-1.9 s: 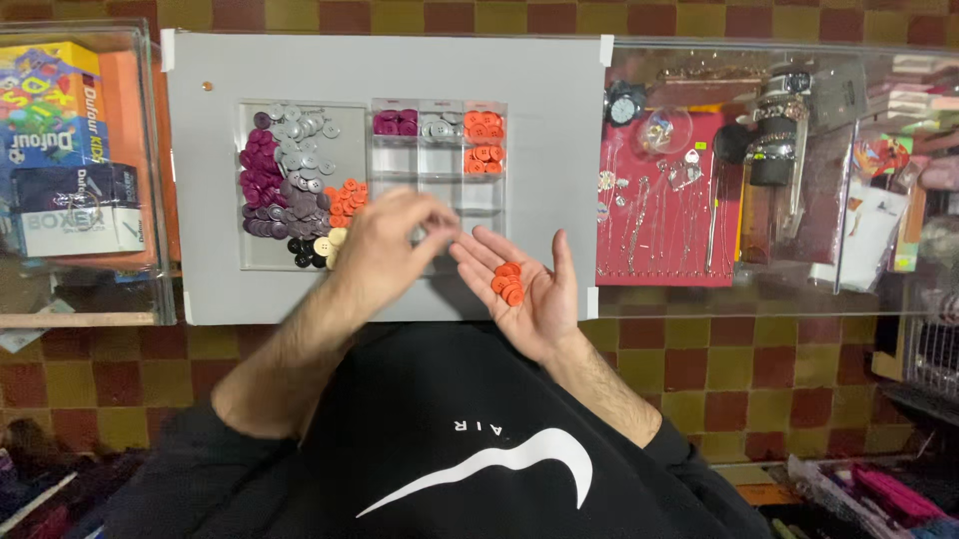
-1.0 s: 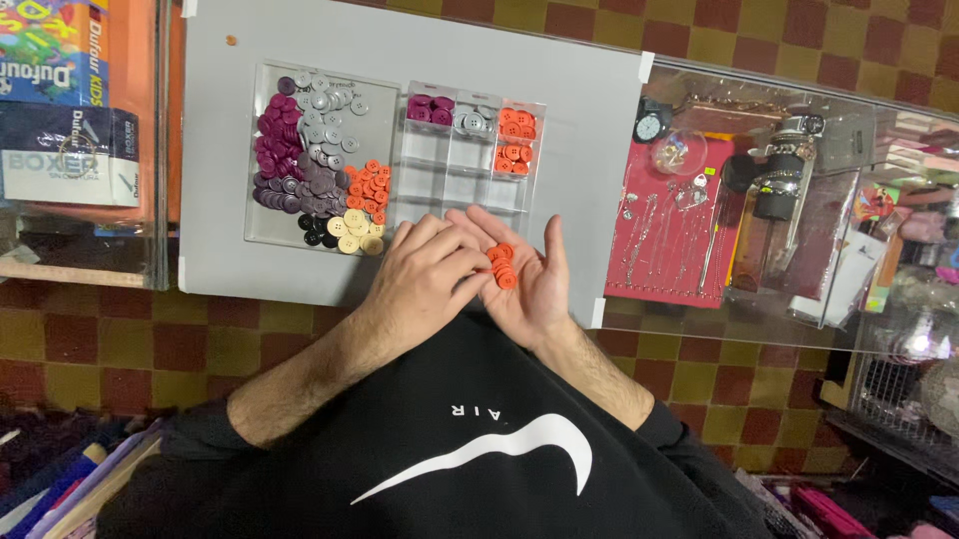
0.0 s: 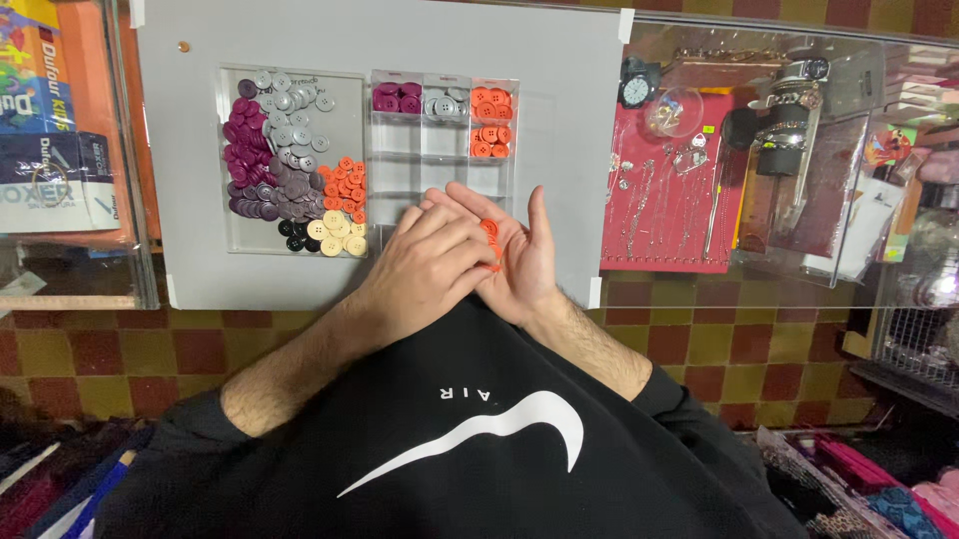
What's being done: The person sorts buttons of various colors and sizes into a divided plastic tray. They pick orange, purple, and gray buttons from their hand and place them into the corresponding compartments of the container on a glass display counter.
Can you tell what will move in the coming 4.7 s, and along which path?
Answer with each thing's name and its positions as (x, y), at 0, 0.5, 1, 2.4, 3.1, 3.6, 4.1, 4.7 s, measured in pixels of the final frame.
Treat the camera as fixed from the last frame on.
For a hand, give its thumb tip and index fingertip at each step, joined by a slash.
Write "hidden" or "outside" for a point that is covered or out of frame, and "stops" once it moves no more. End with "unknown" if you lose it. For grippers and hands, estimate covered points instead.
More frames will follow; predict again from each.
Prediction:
handful of orange buttons: (490, 240) (497, 262) (502, 252) (497, 265) (502, 265) (494, 257) stops
left hand: (494, 265)/(495, 257) (494, 150)/(496, 131) (487, 252)/(486, 239) (492, 206)/(492, 195) (502, 275)/(502, 254) (493, 254)/(491, 248) (494, 273)/(491, 254) (489, 257)/(485, 246)
right hand: (546, 188)/(449, 186) (538, 205)/(454, 217) (561, 199)/(465, 196) (528, 208)/(459, 217) (558, 209)/(468, 213) (551, 204)/(457, 203) (553, 207)/(460, 205) (547, 204)/(449, 206)

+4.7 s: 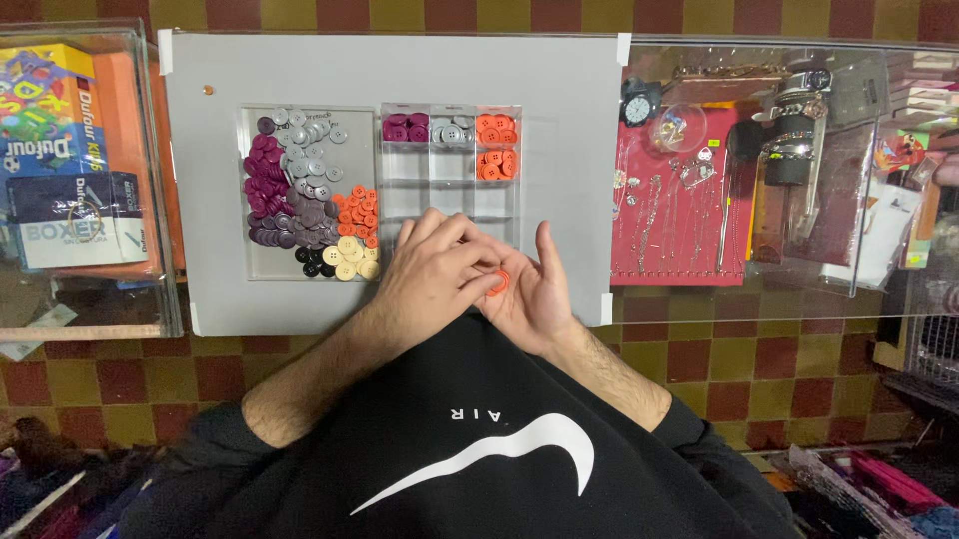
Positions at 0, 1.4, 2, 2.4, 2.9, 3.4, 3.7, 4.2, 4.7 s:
handful of orange buttons: (499, 280) (515, 271) (508, 158) hidden hidden hidden hidden hidden hidden
left hand: (495, 276)/(491, 264) (514, 273)/(512, 257) (500, 170)/(502, 159) (510, 179)/(512, 167) (471, 290)/(438, 312) (377, 269)/(368, 283) (332, 204)/(329, 200) (326, 210)/(323, 204) (350, 207)/(347, 187)
right hand: (550, 221)/(455, 227) (571, 222)/(481, 216) (522, 240)/(470, 245) (537, 227)/(540, 286) (557, 258)/(574, 261) (543, 296)/(551, 316) (521, 290)/(534, 317) (525, 286)/(533, 311) (527, 281)/(533, 305)

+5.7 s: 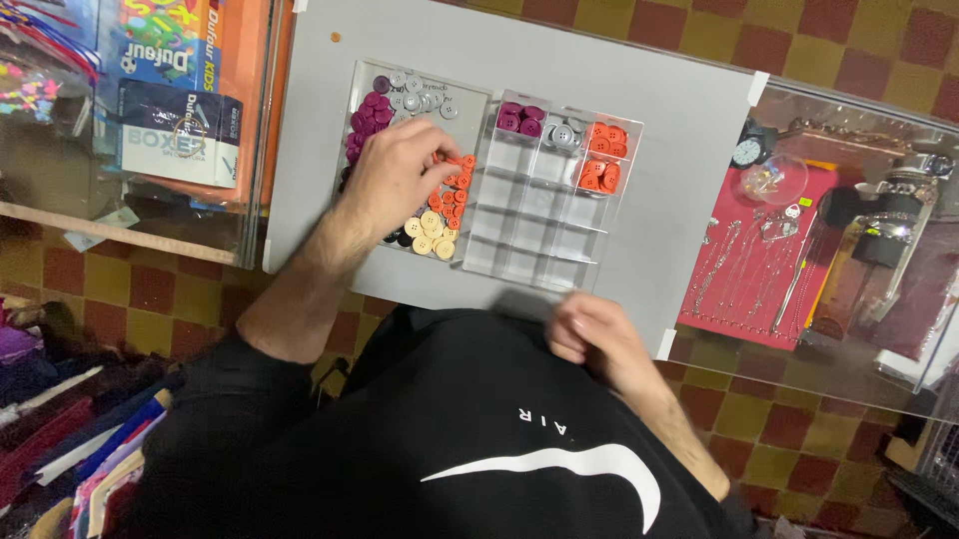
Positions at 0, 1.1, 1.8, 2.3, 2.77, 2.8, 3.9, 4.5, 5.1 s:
handful of small orange buttons: (448, 168) (535, 292) (521, 288) (522, 288) (522, 288) (522, 288) (516, 286) (520, 284) (525, 282)
left hand: (453, 162)/(457, 155) (441, 165)/(420, 156) (517, 258)/(511, 254) (465, 173)/(465, 159) (466, 182)/(459, 169) (466, 181)/(457, 169) (447, 180)/(452, 178) (457, 201)/(453, 186) (459, 188)/(459, 170)
right hand: (573, 316)/(563, 333) (540, 253)/(498, 259) (535, 241)/(492, 250) (514, 277)/(486, 256) (515, 276)/(488, 255) (515, 276)/(488, 255) (509, 262)/(483, 253) (517, 257)/(489, 253) (526, 252)/(490, 253)

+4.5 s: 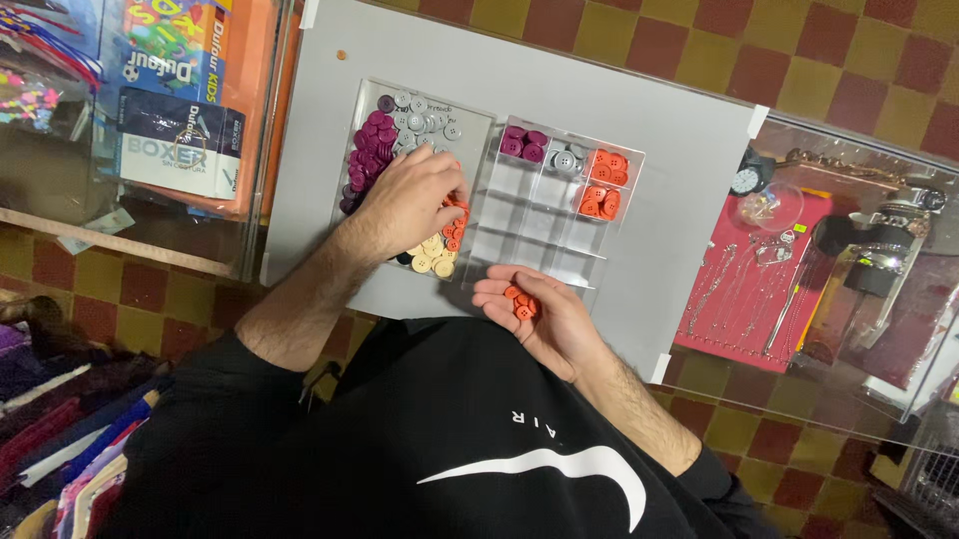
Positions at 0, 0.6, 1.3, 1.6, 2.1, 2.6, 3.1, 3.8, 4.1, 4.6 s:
left hand: (460, 215)/(457, 201) (462, 204)/(464, 186) (459, 192)/(461, 177) (479, 177)/(473, 173) (547, 143)/(558, 144) (451, 182)/(449, 158) (463, 191)/(457, 186) (430, 201)/(434, 190) (430, 197)/(426, 183) (486, 291)/(475, 274)
right hand: (520, 276)/(491, 271) (529, 272)/(493, 270) (533, 273)/(496, 272) (532, 273)/(496, 270) (528, 276)/(494, 278) (522, 277)/(486, 282) (523, 274)/(488, 276) (508, 277)/(472, 286) (516, 276)/(477, 284) (514, 275)/(477, 280)

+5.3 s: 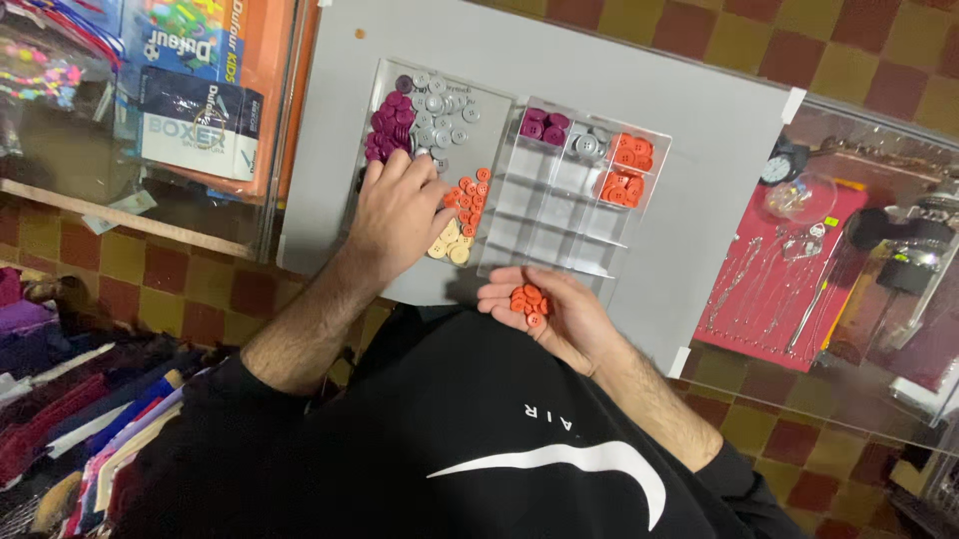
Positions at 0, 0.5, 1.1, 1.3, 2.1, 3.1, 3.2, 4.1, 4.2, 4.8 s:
left hand: (450, 212)/(440, 194) (445, 197)/(432, 198) (455, 208)/(447, 196) (456, 211)/(448, 202) (453, 189)/(460, 173) (478, 190)/(489, 158) (482, 192)/(489, 164) (488, 171)/(484, 167) (489, 177)/(486, 174) (479, 175)/(474, 168)

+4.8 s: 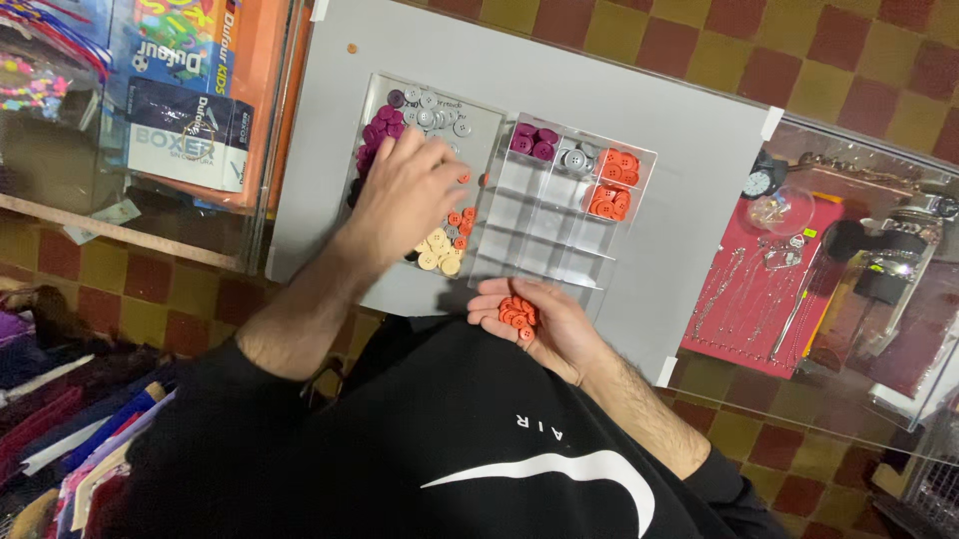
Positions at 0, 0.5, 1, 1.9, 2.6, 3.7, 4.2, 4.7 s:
left hand: (470, 188)/(465, 180) (475, 193)/(474, 176) (486, 180)/(475, 173) (527, 317)/(512, 299) (456, 210)/(448, 200) (488, 246)/(471, 245) (459, 215)/(449, 208) (452, 221)/(448, 210)
right hand: (514, 280)/(481, 285) (517, 278)/(481, 284) (520, 278)/(482, 285) (521, 283)/(500, 291) (513, 280)/(480, 288) stops

